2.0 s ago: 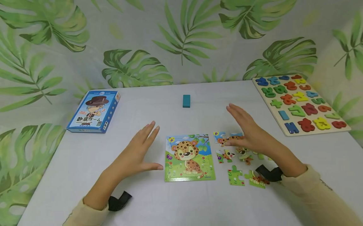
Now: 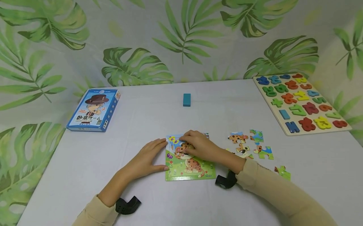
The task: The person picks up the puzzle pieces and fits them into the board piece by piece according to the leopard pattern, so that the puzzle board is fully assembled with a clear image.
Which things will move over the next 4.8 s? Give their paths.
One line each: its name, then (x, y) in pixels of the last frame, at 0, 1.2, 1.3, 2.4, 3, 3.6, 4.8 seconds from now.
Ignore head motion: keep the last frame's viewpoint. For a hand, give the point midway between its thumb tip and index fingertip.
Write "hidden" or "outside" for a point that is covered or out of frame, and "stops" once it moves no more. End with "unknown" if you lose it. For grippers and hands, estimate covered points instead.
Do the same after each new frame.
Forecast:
leopard forehead puzzle piece: (238, 138) hidden hidden (237, 137) (218, 130) (188, 142) (188, 143)
right hand: (183, 145) (208, 130) (216, 129) (242, 137) (223, 131) (193, 141) (196, 141)

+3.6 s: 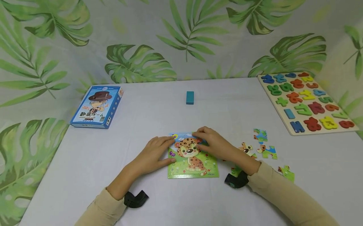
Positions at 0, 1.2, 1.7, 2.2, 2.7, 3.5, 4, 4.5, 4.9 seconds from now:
blue corner puzzle piece with leafy branch: (260, 135) (260, 135) (260, 135) (260, 135) (260, 135) (257, 132) (214, 136) (206, 140) (205, 141)
left hand: (178, 149) (185, 151) (185, 151) (185, 151) (185, 151) (185, 151) (187, 150) (197, 152) (199, 153)
right hand: (196, 140) (199, 140) (250, 122) (262, 127) (261, 134) (258, 132) (218, 136) (206, 140) (205, 140)

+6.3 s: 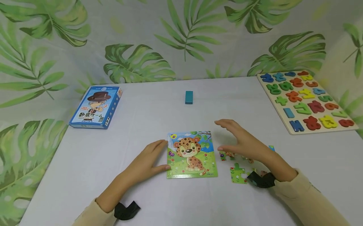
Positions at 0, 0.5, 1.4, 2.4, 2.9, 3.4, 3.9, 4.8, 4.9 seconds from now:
puzzle piece with leopard cheek and purple flower: (228, 155) (228, 155) (222, 146) (181, 151) stops
leopard face puzzle piece: (248, 159) (248, 159) (248, 159) (248, 159) (248, 159) (248, 159) (248, 159) (246, 151) (247, 152)
right hand: (218, 135) (231, 146) (224, 148) (182, 153) (182, 156) (213, 147) (248, 146) (248, 153) (248, 153)

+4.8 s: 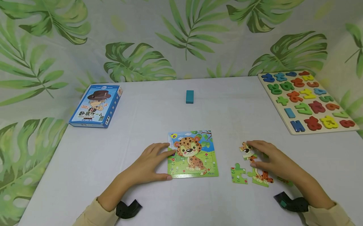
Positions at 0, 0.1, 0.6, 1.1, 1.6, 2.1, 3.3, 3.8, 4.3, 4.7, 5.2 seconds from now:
leopard face puzzle piece: (248, 152) (249, 153) (238, 148) (193, 154) stops
blue and green puzzle piece with orange spots: (268, 151) (268, 151) (268, 151) (268, 151) (268, 151) (268, 151) (268, 151) (268, 151) (267, 153) (255, 149) (210, 150)
left hand: (177, 163) (177, 163) (177, 163) (182, 161) (188, 166) stops
right hand: (249, 153) (249, 153) (237, 146) (198, 150) (192, 152) (194, 155) (263, 145) (266, 149) (267, 152) (255, 150) (213, 152)

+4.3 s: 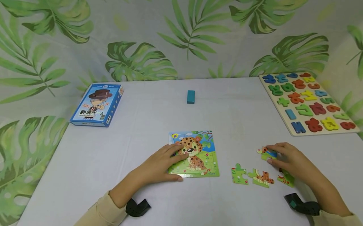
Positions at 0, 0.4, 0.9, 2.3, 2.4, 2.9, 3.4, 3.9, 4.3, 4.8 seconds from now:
blue and green puzzle piece with orange spots: (268, 153) (256, 150) (211, 150) (205, 152) stops
green grass corner puzzle piece: (239, 175) (239, 175) (239, 175) (239, 175) (239, 175) (239, 175) (239, 175) (240, 175) (221, 168) (183, 165)
right hand: (268, 153) (256, 151) (214, 152) (211, 154) (214, 153) (234, 159) (239, 168) (238, 173) (222, 165) (184, 162)

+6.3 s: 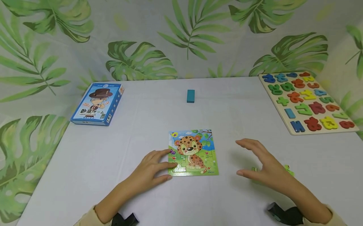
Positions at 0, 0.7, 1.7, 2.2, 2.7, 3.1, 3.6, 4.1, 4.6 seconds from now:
leopard paws puzzle piece: (256, 171) (256, 171) (245, 168) (202, 165) (194, 165) stops
left hand: (177, 170) (177, 170) (178, 170) (179, 171) (185, 171) stops
right hand: (237, 156) (259, 169) (243, 169) (204, 165) (194, 165) (194, 167) (229, 156) (277, 157) (285, 166)

